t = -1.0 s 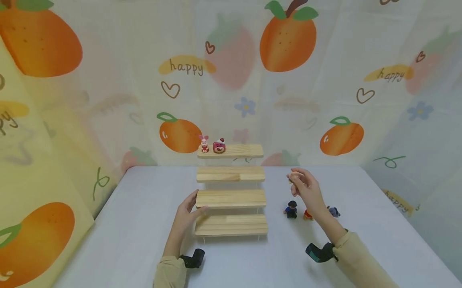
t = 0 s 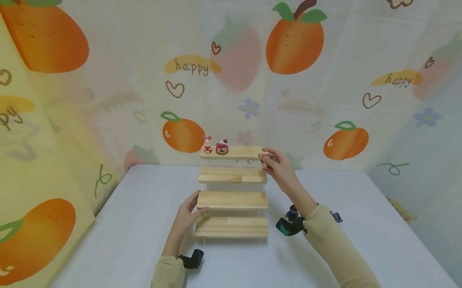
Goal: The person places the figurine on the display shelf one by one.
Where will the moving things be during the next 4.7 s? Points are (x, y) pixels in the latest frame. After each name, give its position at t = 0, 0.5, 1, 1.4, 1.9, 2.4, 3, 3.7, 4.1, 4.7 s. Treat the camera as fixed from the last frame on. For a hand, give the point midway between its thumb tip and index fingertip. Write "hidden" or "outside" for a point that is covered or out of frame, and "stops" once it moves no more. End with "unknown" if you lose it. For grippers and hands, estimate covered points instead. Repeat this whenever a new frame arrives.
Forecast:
small beige figurine: (263, 157) (250, 153) (240, 150) stops
right hand: (258, 153) (245, 148) (235, 146) stops

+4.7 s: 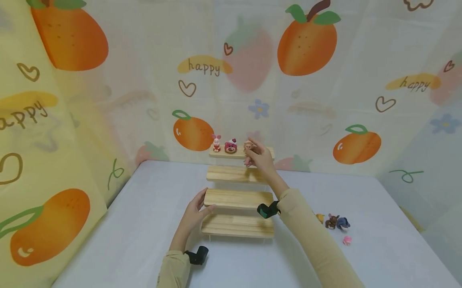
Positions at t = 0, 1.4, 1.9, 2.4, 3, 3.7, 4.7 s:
right hand: (243, 143) (270, 151) (310, 167) (330, 192) (339, 214) (340, 225) (340, 234)

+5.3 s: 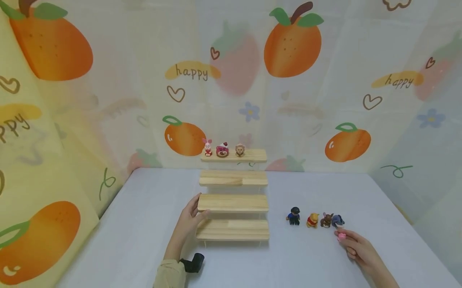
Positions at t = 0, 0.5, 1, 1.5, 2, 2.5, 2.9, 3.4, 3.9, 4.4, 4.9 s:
tiny pink figurine: (341, 236) (342, 237) (341, 235) (338, 226) (327, 207) (307, 194) (300, 179) (282, 161) (272, 152) (262, 150) (256, 151)
right hand: (332, 232) (331, 231) (331, 231) (328, 221) (317, 205) (299, 191) (292, 178) (275, 160) (264, 152) (255, 148) (249, 149)

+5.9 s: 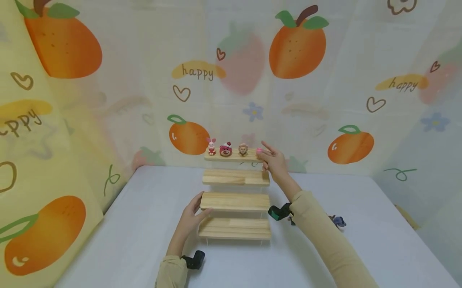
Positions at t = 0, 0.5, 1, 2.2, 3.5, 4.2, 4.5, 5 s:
black and blue toy person: (296, 216) (296, 216) (296, 216) (296, 216) (295, 216) (291, 212) (290, 207) (288, 190)
right hand: (256, 146) (264, 140) (275, 145) (289, 188) (290, 211) (288, 206) (286, 201) (284, 183)

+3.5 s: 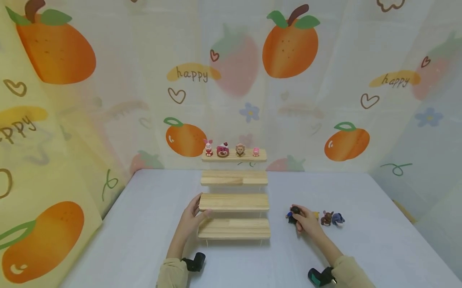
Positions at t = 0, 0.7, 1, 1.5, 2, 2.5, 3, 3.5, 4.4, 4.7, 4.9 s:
black and blue toy person: (293, 214) (289, 210) (288, 205) (286, 188) (256, 179) (239, 173) (228, 174) (216, 173) (210, 172) stops
right hand: (289, 209) (286, 205) (285, 199) (281, 181) (254, 171) (236, 166) (225, 167) (212, 166) stops

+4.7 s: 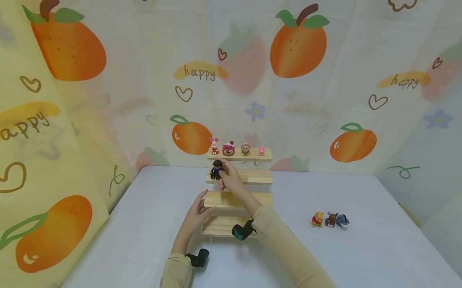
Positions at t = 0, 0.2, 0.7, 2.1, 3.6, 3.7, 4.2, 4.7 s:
right hand: (214, 164) (214, 165) (214, 166) (234, 175) (306, 206) (308, 208) (311, 215) (313, 216)

